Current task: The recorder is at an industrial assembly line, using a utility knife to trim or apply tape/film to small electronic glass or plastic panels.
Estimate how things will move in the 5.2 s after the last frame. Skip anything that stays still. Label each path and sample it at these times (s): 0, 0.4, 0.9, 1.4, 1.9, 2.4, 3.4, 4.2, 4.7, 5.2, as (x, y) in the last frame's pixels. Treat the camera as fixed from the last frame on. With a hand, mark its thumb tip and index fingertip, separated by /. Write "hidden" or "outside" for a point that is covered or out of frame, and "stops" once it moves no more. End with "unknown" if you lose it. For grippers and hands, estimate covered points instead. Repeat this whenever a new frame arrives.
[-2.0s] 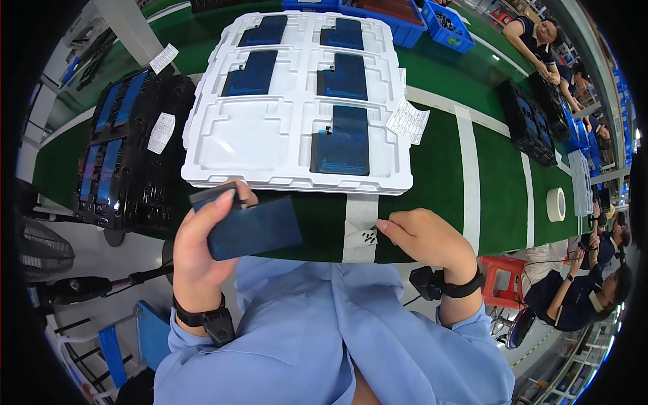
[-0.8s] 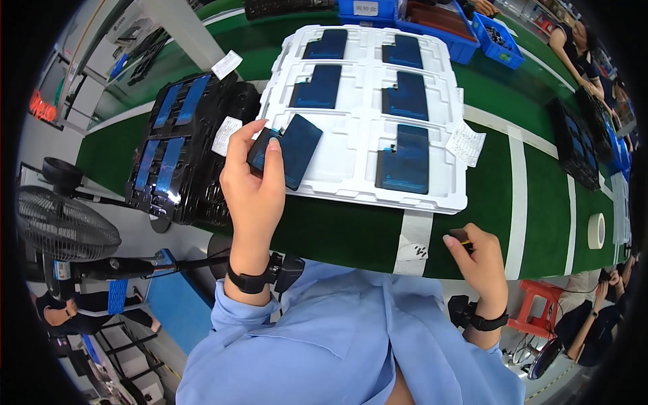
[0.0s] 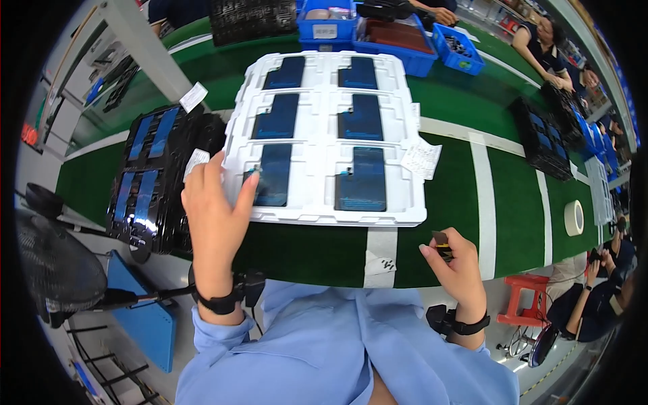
dark blue film-covered panel: (276, 117) (276, 117) (276, 117) (277, 118) (281, 115) (356, 228) (347, 220) (340, 239) (337, 233) (339, 231)
yellow and black utility knife: (442, 246) (443, 231) (456, 231) (453, 236) (454, 237) (489, 212) (439, 207) (432, 228) (427, 226) (425, 223)
left hand: (249, 179)/(224, 156) (249, 185)/(229, 162) (256, 120)/(252, 120) (279, 119)/(253, 128) (279, 110)/(257, 123) (347, 198)/(313, 205) (340, 194)/(357, 193) (330, 224)/(355, 218) (324, 199)/(349, 204) (320, 194)/(356, 203)
right hand: (425, 249)/(434, 244) (428, 235)/(430, 230) (447, 230)/(442, 228) (440, 236)/(437, 235) (439, 238)/(439, 235) (481, 205)/(467, 208) (401, 212)/(423, 205) (389, 240)/(413, 234) (386, 232)/(406, 227) (387, 227)/(406, 222)

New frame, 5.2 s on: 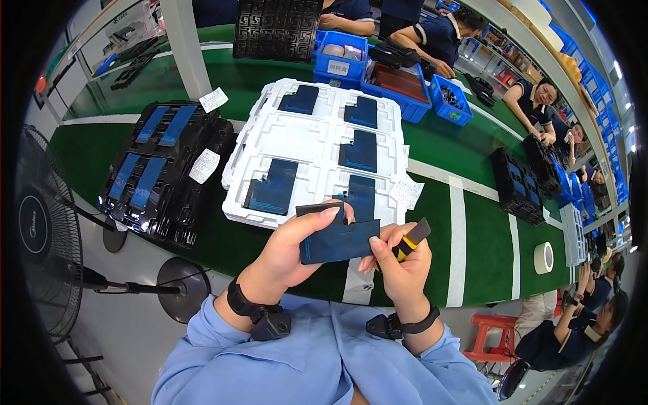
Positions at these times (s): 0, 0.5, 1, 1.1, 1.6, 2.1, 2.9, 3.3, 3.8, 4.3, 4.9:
dark blue film-covered panel: (338, 238) (337, 239) (334, 259) (334, 267) (341, 279) (340, 280) (338, 274) (338, 274) (338, 274) (336, 274) (331, 273)
yellow and black utility knife: (407, 243) (407, 247) (406, 240) (386, 253) (380, 271) (378, 273) (377, 268) stops
left hand: (327, 205)/(353, 219) (333, 217)/(346, 214) (344, 234)/(349, 242) (353, 247)/(353, 255) (364, 268)/(356, 279) (363, 269)/(352, 279) (358, 264)/(352, 272) (359, 264)/(353, 271) stops
right hand: (375, 243)/(391, 241) (372, 244)/(390, 245) (399, 245)/(406, 245) (387, 257)/(401, 256) (363, 292)/(391, 273) (359, 291)/(391, 276) (359, 284)/(390, 274) (360, 284)/(390, 272) (359, 284)/(392, 272) stops

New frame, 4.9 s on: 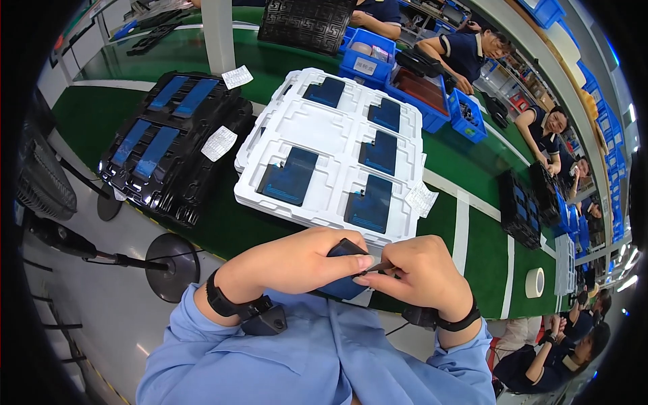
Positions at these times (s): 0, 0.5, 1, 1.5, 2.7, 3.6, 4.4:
yellow and black utility knife: (386, 266) (389, 271) (392, 269) (393, 273) (397, 267) (393, 273) (410, 287)
left hand: (373, 259)/(360, 269) (370, 270)/(368, 272) (375, 267)/(368, 274) (377, 267)/(376, 269) (378, 267)/(378, 269) (380, 264)/(379, 272) (367, 242)/(372, 242)
right hand: (363, 284)/(399, 275) (366, 283)/(399, 275) (371, 287)/(396, 277) (372, 287)/(402, 279) (373, 282)/(406, 274) (376, 280)/(409, 276) (389, 290)/(425, 285)

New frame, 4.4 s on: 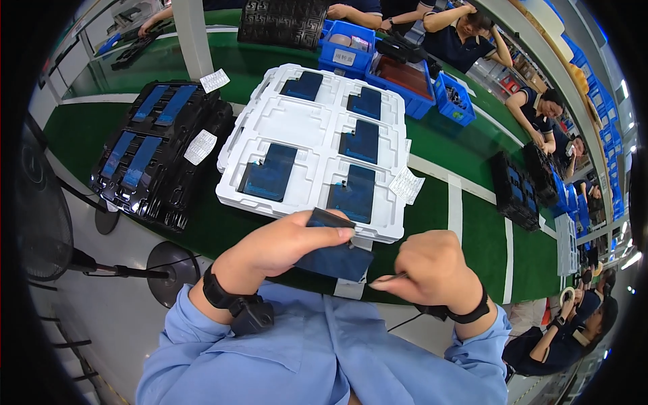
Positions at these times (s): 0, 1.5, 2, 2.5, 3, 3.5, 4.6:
dark blue film-covered panel: (334, 252) (287, 116) (290, 120) stops
dark blue film-covered panel: (303, 86) (303, 86) (303, 86) (303, 86) (303, 86) (310, 83) (307, 43)
yellow and black utility knife: (398, 276) (389, 272) (402, 268) (397, 264) (400, 261) (399, 260) (405, 263)
left hand: (349, 233)/(355, 232) (281, 120)/(273, 91) (266, 102)/(264, 91) (286, 84)/(275, 82) (318, 86)/(291, 80) (321, 91)/(292, 82) (292, 42)/(293, 41)
right hand: (376, 281)/(414, 274) (378, 273)/(391, 278) (390, 265)/(396, 270) (383, 261)/(383, 264) (386, 257)/(385, 266) (386, 257)/(385, 266) (391, 260)/(395, 272)

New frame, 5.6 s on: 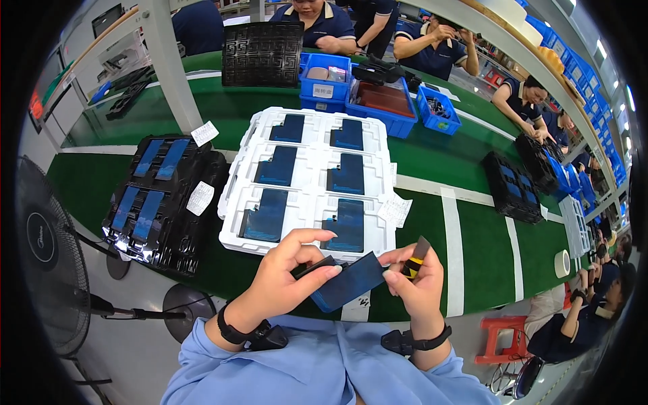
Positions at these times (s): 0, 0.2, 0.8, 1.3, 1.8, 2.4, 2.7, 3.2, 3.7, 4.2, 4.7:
dark blue film-covered panel: (344, 281) (346, 279) (343, 268) (318, 267) (326, 308) (325, 315) (324, 316) (322, 313) (319, 311) stops
yellow and black utility knife: (415, 260) (409, 259) (403, 261) (407, 257) (372, 292) (369, 303) (368, 304) (366, 300) (363, 297) stops
left hand: (333, 274)/(330, 238) (333, 267)/(328, 236) (331, 254)/(340, 257) (313, 244)/(323, 251) (344, 290)/(347, 299) (350, 303)/(349, 311) (349, 303)/(346, 312) (346, 299)/(346, 308) (344, 295)/(343, 307) (346, 296)/(341, 310) (342, 292)/(342, 307)
right hand: (387, 271)/(405, 260) (375, 267)/(394, 259) (370, 265)/(387, 259) (405, 258)/(402, 247) (368, 298)/(379, 287) (357, 320)/(389, 303) (356, 320)/(389, 304) (355, 317)/(382, 303) (351, 315)/(379, 300) (351, 317)/(383, 303) (349, 314)/(379, 298)

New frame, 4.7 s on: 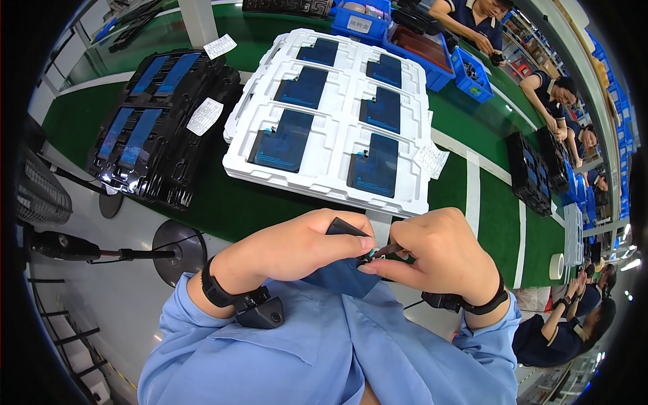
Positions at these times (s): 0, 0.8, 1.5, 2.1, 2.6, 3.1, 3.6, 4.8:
dark blue film-covered panel: (343, 263) (346, 262) (345, 269) (345, 268) (346, 269) (346, 265) (352, 263) (355, 250)
yellow and black utility knife: (392, 249) (391, 248) (392, 257) (390, 265) (386, 265) (386, 258) (390, 253) (392, 244)
left hand: (372, 242)/(366, 260) (371, 241)/(368, 256) (372, 250)/(367, 267) (372, 246)/(372, 262) (367, 232)/(373, 258) (369, 237)/(372, 254) (374, 254)/(373, 258) (373, 241)/(372, 246)
right hand: (373, 269)/(408, 254) (374, 269)/(410, 254) (374, 275)/(406, 264) (375, 274)/(416, 265) (378, 261)/(416, 260) (378, 265)/(412, 253) (383, 264)/(412, 250) (379, 253)/(414, 245)

